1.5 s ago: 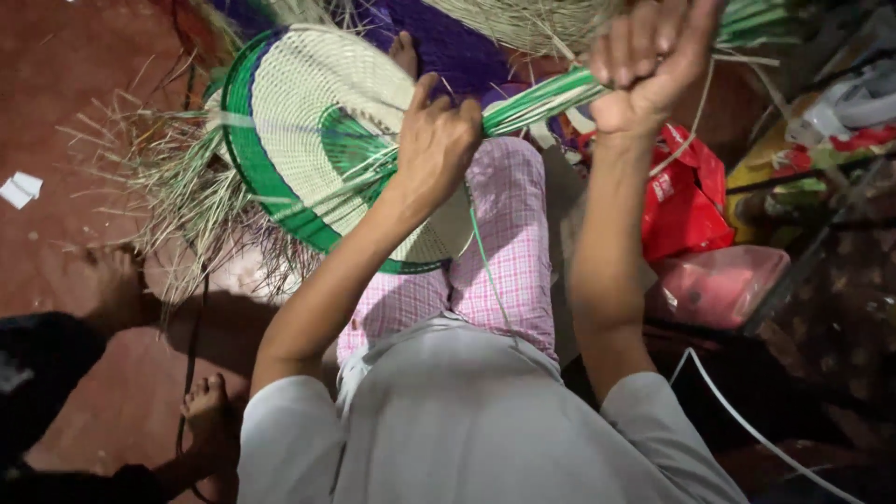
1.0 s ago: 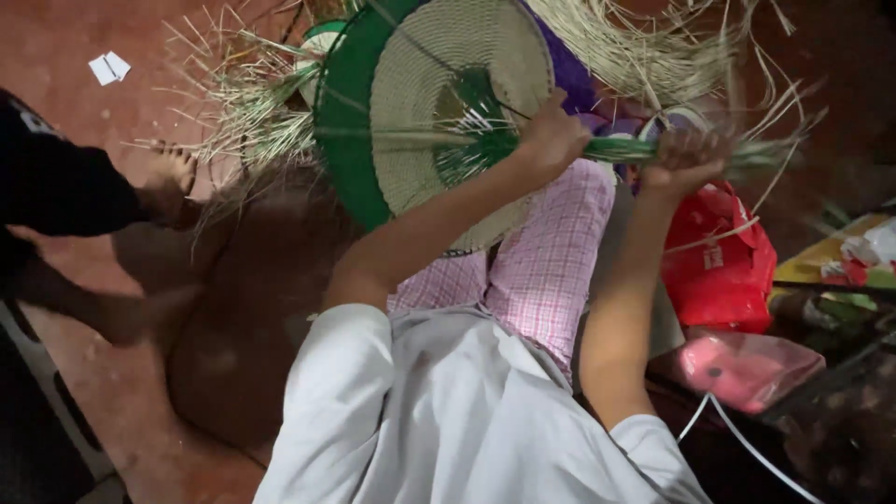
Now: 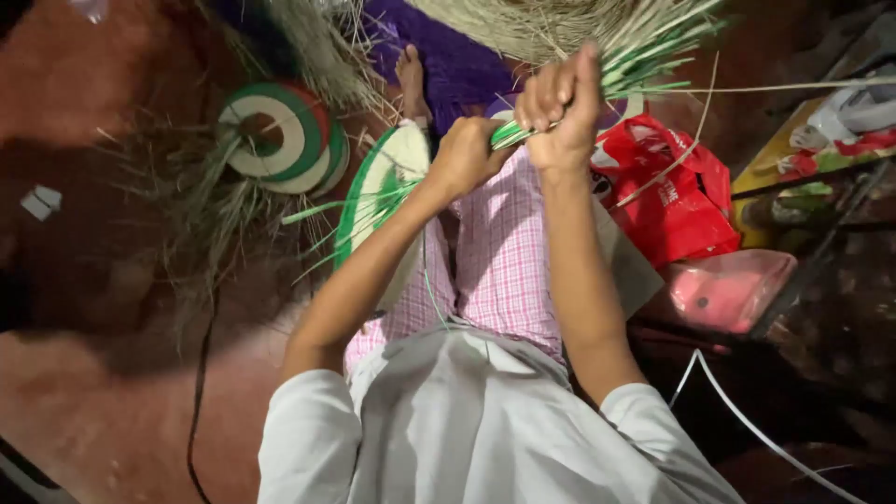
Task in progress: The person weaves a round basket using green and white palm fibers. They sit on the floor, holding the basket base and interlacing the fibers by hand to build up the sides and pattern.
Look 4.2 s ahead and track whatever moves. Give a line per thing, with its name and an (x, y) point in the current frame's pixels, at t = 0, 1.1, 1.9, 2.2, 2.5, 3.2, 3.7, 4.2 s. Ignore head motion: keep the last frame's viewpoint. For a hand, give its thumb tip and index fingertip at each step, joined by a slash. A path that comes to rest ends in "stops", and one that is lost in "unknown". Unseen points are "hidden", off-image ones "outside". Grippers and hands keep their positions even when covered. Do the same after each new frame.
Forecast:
green and white woven basket base with fiber bundle: (385, 203) (384, 180) (460, 227) (421, 189) (362, 163) (388, 250) (401, 196) (395, 214)
cream palm binding strip: (770, 87) outside outside (397, 41) (432, 113) (696, 174) (556, 50) (530, 111)
left hand: (512, 145)/(506, 140) outside/(328, 45) (432, 57)/(399, 96) (455, 0)/(402, 42) (498, 18)/(480, 15) (535, 181)/(526, 163) (487, 67)/(495, 118) (506, 121)/(494, 45)
right hand: (592, 52)/(562, 102) (526, 62)/(512, 63) outside (526, 2)/(521, 17) (455, 226)/(415, 197) (508, 87)/(498, 119) (547, 138)/(530, 139) (546, 143)/(528, 145)

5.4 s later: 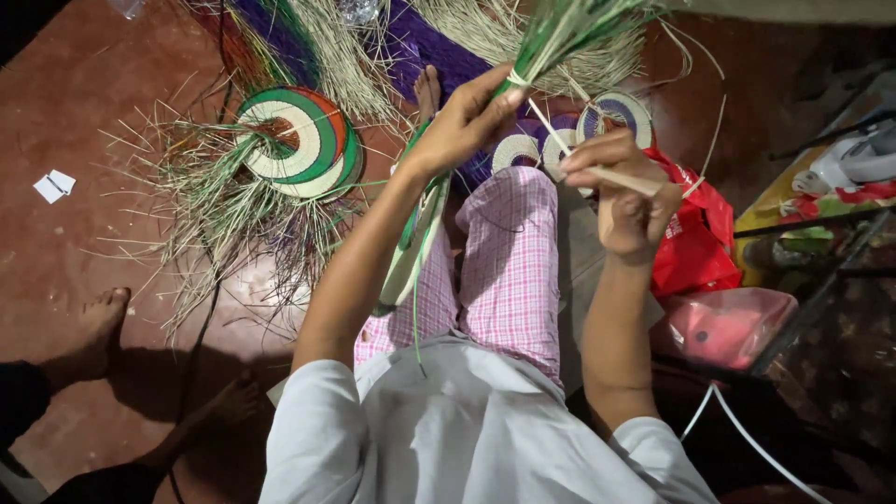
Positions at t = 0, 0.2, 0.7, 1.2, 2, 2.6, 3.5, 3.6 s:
green and white woven basket base with fiber bundle: (417, 231) (415, 237) (417, 241) (417, 236) (402, 207) (402, 203) (419, 202) (423, 190)
cream palm binding strip: (557, 140) (561, 134) (522, 122) (534, 107) (539, 106) (512, 118) hidden hidden
left hand: (516, 96)/(530, 84) (510, 106)/(518, 47) (515, 102)/(526, 72) (526, 117)/(536, 87) (533, 122)/(536, 84) (513, 122)/(513, 143) (559, 66)/(541, 87) (577, 36)/(557, 61)
right hand: (603, 216)/(571, 189) (603, 173)/(612, 160) (520, 158)/(517, 171) (538, 123)/(544, 125) (657, 106)/(645, 111) (735, 156)/(693, 152) (674, 134)/(700, 103) (566, 143)/(596, 74)

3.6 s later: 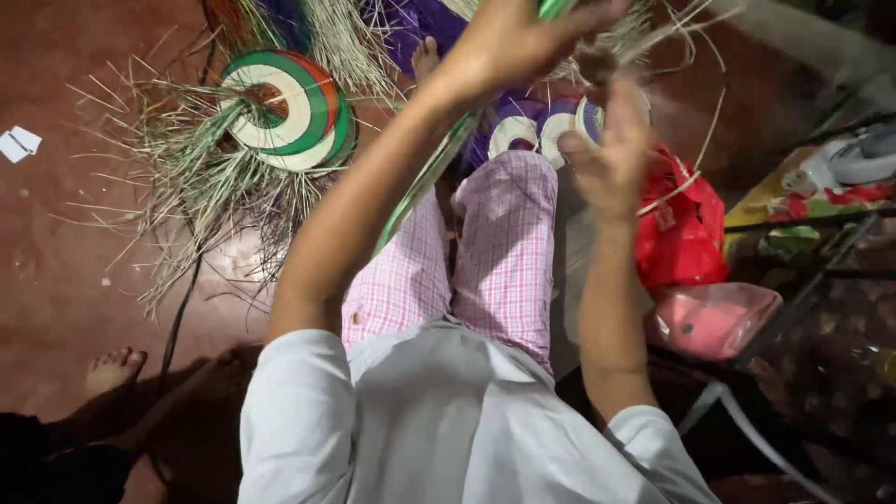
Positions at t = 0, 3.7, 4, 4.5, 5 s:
green and white woven basket base with fiber bundle: (431, 168) (321, 127) (230, 72) (283, 132) (310, 121)
cream palm binding strip: hidden hidden hidden outside (482, 24)
left hand: (609, 10)/(583, 37) outside outside outside (517, 103)/(521, 102)
right hand: (586, 127)/(621, 55) outside outside outside (545, 62)/(543, 66)

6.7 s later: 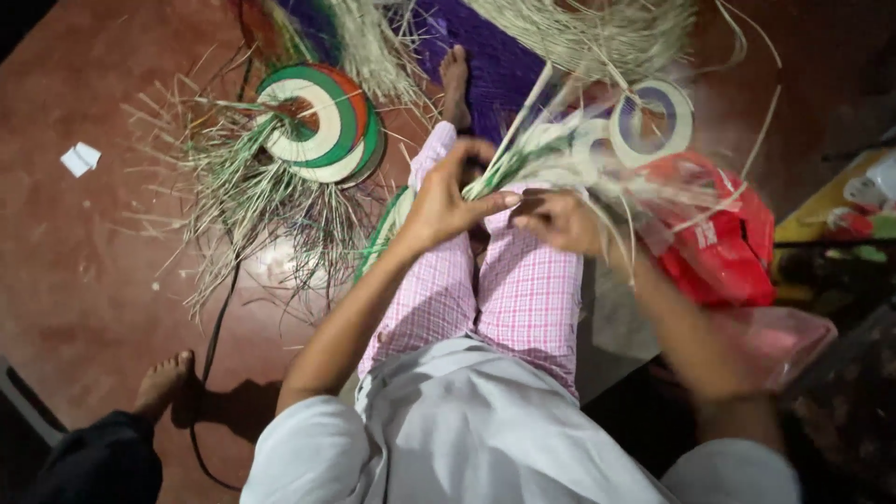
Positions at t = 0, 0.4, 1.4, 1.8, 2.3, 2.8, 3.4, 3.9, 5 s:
green and white woven basket base with fiber bundle: (392, 231) (406, 262) (417, 212) (413, 221) (412, 223) (408, 226) (405, 231) stops
cream palm binding strip: (511, 189) (531, 181) (537, 143) (544, 134) (553, 136) (553, 140) (547, 145) (551, 149) (554, 154)
left hand: (517, 206)/(503, 154) (524, 160)/(547, 145) (529, 132)/(534, 100) (533, 144)/(540, 113) (536, 149)/(541, 118) (542, 159)/(544, 127) (538, 155)/(536, 125) (541, 156)/(540, 131) (545, 167)/(543, 142)
right hand: (510, 221)/(511, 228) (530, 244)/(514, 235) (531, 180)/(531, 188) (539, 159)/(537, 176) (552, 147)/(551, 168) (554, 158)/(559, 169) (552, 173)/(555, 186) (552, 182)/(554, 197) (565, 159)/(563, 172)

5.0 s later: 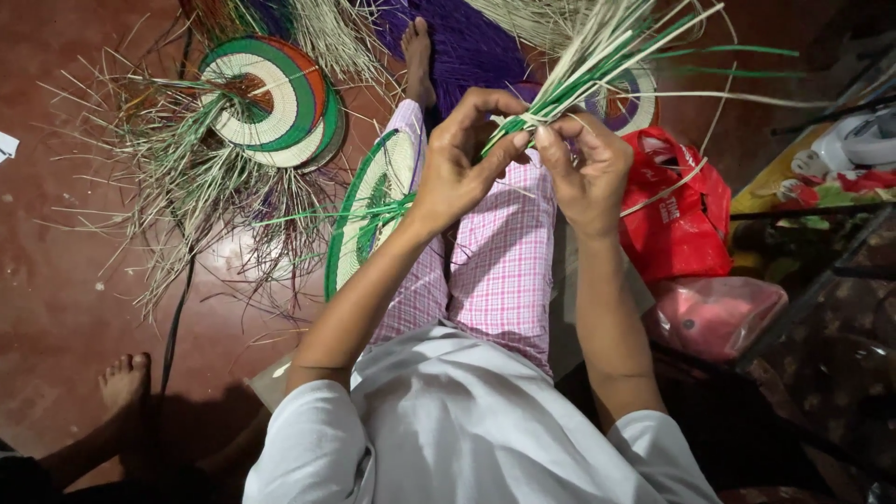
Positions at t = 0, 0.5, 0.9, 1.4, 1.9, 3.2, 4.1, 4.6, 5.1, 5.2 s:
cream palm binding strip: (533, 125) (530, 123) (526, 127) (525, 122) (526, 126) (524, 127) (525, 130) (525, 136) stops
left hand: (525, 139)/(521, 112) (520, 132)/(519, 105) (524, 146)/(518, 110) (518, 133)/(515, 108) (510, 126)/(515, 118) (514, 142)/(514, 114) (513, 142)/(509, 113) (512, 144)/(512, 123) stops
right hand: (545, 130)/(542, 145) (545, 140)/(543, 150) (529, 155)/(529, 172) (525, 146)/(526, 149) (531, 135)/(527, 151) (518, 146)/(518, 137) (529, 147)/(531, 161) (529, 148)/(527, 164) (522, 158)/(521, 167) (524, 156)/(524, 169)

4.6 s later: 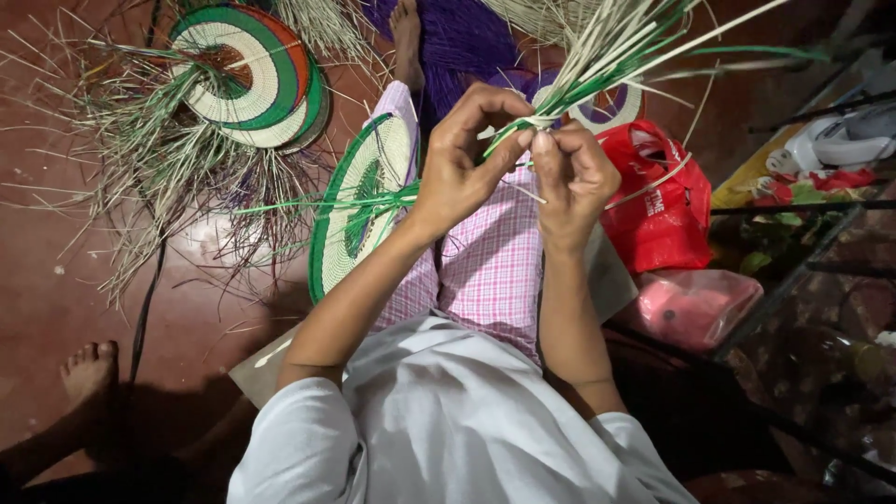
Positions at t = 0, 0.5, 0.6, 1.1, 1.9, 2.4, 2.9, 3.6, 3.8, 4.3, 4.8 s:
green and white woven basket base with fiber bundle: (364, 207) (360, 210) (359, 209) (360, 209) (351, 212) (353, 210) (353, 208) (345, 209) (338, 218) (358, 193) (322, 222)
cream palm binding strip: (539, 125) (534, 127) (535, 129) (538, 127) (513, 110) (529, 128) (529, 125) (537, 132) (543, 140) hidden hidden
left hand: (528, 133)/(528, 110) (523, 133)/(524, 114) (523, 135)/(523, 113) (525, 134)/(523, 114) (505, 119)/(512, 83) (513, 130)/(530, 94) (520, 131)/(529, 103) (526, 144)/(534, 128) (524, 149)/(529, 121) (444, 81)/(444, 56) (232, 51)/(253, 5)
right hand: (542, 138)/(537, 154) (534, 147)/(531, 157) (537, 146)/(533, 158) (543, 143)/(538, 160) (577, 177)/(570, 178) (539, 146)/(545, 147) (538, 143)/(541, 147) (535, 130)/(538, 113) (597, 198)/(594, 157) (702, 158)/(722, 122) (375, 173)/(350, 128)

